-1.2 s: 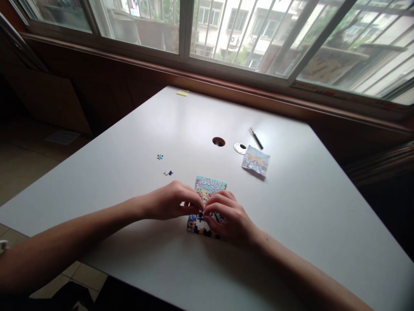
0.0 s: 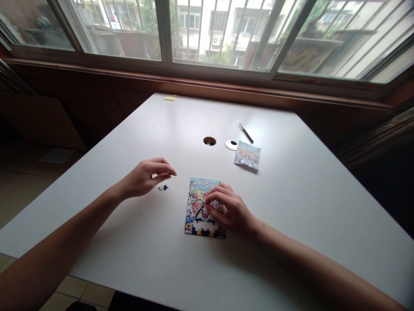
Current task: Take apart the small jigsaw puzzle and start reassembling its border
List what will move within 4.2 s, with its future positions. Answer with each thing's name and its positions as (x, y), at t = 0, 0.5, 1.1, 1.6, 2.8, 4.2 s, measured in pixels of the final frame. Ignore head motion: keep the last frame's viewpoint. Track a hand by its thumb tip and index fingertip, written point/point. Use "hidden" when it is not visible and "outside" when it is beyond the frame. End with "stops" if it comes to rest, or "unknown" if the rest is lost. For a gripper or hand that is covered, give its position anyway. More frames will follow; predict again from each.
navy and white puzzle piece: (169, 176) (202, 204) (200, 223) stops
left hand: (172, 178)/(176, 178) (199, 210)/(200, 204) (185, 213)/(190, 218) (186, 221)/(189, 229) (192, 232)/(192, 231) (154, 164)/(154, 163)
right hand: (209, 206)/(209, 208) (208, 206)/(207, 206) (208, 222)/(210, 226) (206, 223)/(207, 226) (205, 230)/(212, 234) (211, 208)/(210, 214)

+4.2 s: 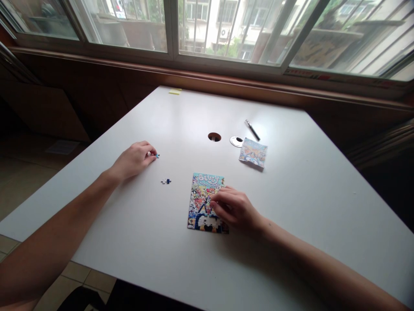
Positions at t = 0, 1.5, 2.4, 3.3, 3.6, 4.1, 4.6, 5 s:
light blue puzzle piece: (157, 155) (207, 205) (208, 202) (208, 219) (208, 219) (208, 221) (209, 219) hidden
left hand: (158, 158)/(157, 157) (205, 214)/(208, 203) (203, 210)/(206, 204) (194, 218)/(204, 220) (197, 219)/(204, 220) (198, 223)/(206, 226) (198, 222)/(201, 226) (199, 231)/(202, 229)
right hand: (214, 204)/(213, 210) (213, 202)/(213, 203) (213, 207)/(212, 202) (216, 225)/(213, 218) (216, 224)/(213, 217) (216, 223)/(210, 216) (215, 217)/(212, 213) (213, 217)/(211, 212)

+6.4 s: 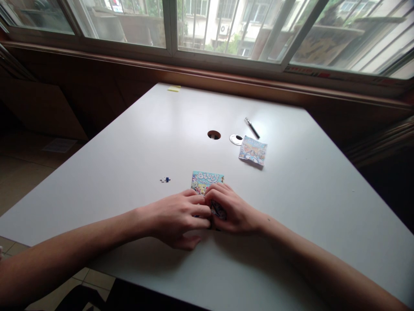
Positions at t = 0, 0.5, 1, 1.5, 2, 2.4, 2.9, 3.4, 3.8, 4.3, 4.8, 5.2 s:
puzzle reference picture sheet: (252, 150) (252, 150) (252, 150) (252, 150) (252, 150) (252, 150) (252, 150) (252, 150) (252, 150) (252, 150) (256, 146) (213, 189)
left hand: (199, 238)/(206, 231) (168, 184)/(176, 184) (162, 183)/(164, 182) (165, 183)/(167, 184) (215, 220)/(211, 224) (217, 221)/(212, 224) (211, 221)/(212, 223) (205, 225)/(216, 222) (204, 217)/(208, 178) (200, 222)/(206, 177) (196, 214)/(202, 173) (190, 222)/(198, 174)
right hand: (215, 216)/(208, 208) (218, 209)/(218, 203) (222, 207)/(223, 202) (230, 191)/(232, 189) (227, 191)/(229, 188) (220, 192)/(218, 190) (219, 193)/(217, 190) (219, 193)/(217, 190) (214, 201)/(211, 179) (207, 215)/(206, 178) (258, 155)/(256, 156) (218, 214)/(212, 216)

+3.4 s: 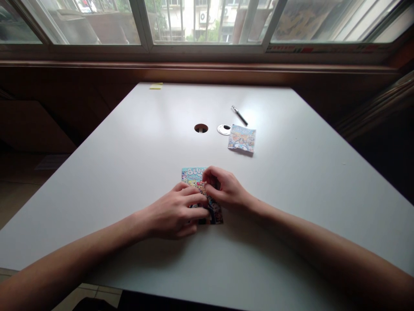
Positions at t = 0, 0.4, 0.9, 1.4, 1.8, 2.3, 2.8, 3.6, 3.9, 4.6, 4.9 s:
small colorful jigsaw puzzle: (202, 195) (202, 195) (202, 195) (202, 195) (202, 195) (206, 195) (271, 180) (273, 177) (273, 177) (259, 178) (253, 179)
puzzle reference picture sheet: (242, 139) (242, 139) (242, 139) (244, 134) (202, 184) (209, 184) (276, 170) (280, 167) (280, 167) (266, 169) (259, 171)
left hand: (197, 221)/(208, 217) (196, 214)/(196, 174) (193, 219)/(195, 173) (187, 212)/(190, 169) (183, 221)/(186, 171) (189, 220)/(200, 185) (259, 194)/(267, 169) (190, 221)/(195, 182) (185, 203)/(190, 185) (172, 190)/(171, 194) (172, 189)/(172, 192)
right hand: (208, 187)/(206, 184) (204, 196)/(199, 175) (199, 211)/(195, 174) (245, 142)/(244, 143) (209, 209)/(203, 211) (217, 202)/(210, 192) (247, 204)/(257, 219) (215, 220)/(212, 185) (217, 216)/(210, 185) (251, 181)/(254, 170) (247, 179)/(249, 178)

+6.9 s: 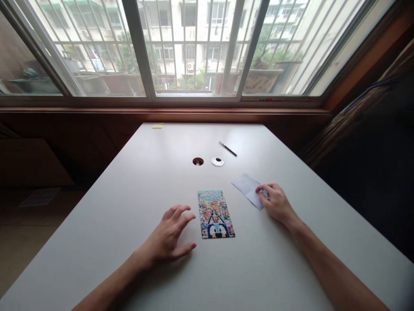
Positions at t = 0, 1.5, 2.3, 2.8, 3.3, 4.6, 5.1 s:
small colorful jigsaw puzzle: (215, 213) (207, 214) (209, 219) (211, 217) (210, 209) stops
left hand: (191, 244)/(195, 219) (202, 200)/(205, 199) (201, 226)/(203, 206) (201, 218)/(209, 209) (203, 204)/(206, 203) (205, 197)/(212, 196) (201, 231)/(204, 205)
right hand: (261, 193)/(257, 192) (212, 199)/(209, 194) (213, 223)/(213, 204) (216, 214)/(213, 207) (215, 199)/(216, 203) (214, 201)/(211, 202) (219, 227)/(213, 204)

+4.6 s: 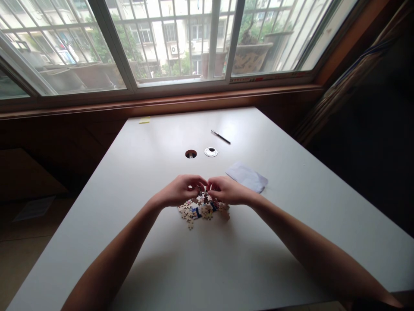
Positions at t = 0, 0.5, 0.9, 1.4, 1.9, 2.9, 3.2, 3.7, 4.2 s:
small colorful jigsaw puzzle: (203, 206) (205, 207) (207, 206) (207, 205) (207, 207) (209, 207) (222, 206) (197, 212) (197, 212)
small clump of puzzle pieces: hidden hidden hidden hidden hidden (285, 265) (285, 265) (256, 245) hidden
left hand: (200, 192)/(208, 189) (200, 226)/(201, 199) (197, 202)/(201, 204) (202, 188)/(200, 193) (207, 189)/(206, 186) (200, 191)/(205, 190) (217, 207)/(219, 213) (267, 286)/(249, 252) (213, 221)/(211, 228)
right hand: (210, 193)/(208, 195) (217, 219)/(209, 196) (210, 204)/(208, 200) (210, 190)/(211, 197) (204, 190)/(209, 195) (212, 192)/(202, 192) (215, 188)/(207, 190) (226, 209)/(225, 205) (225, 212)/(230, 217)

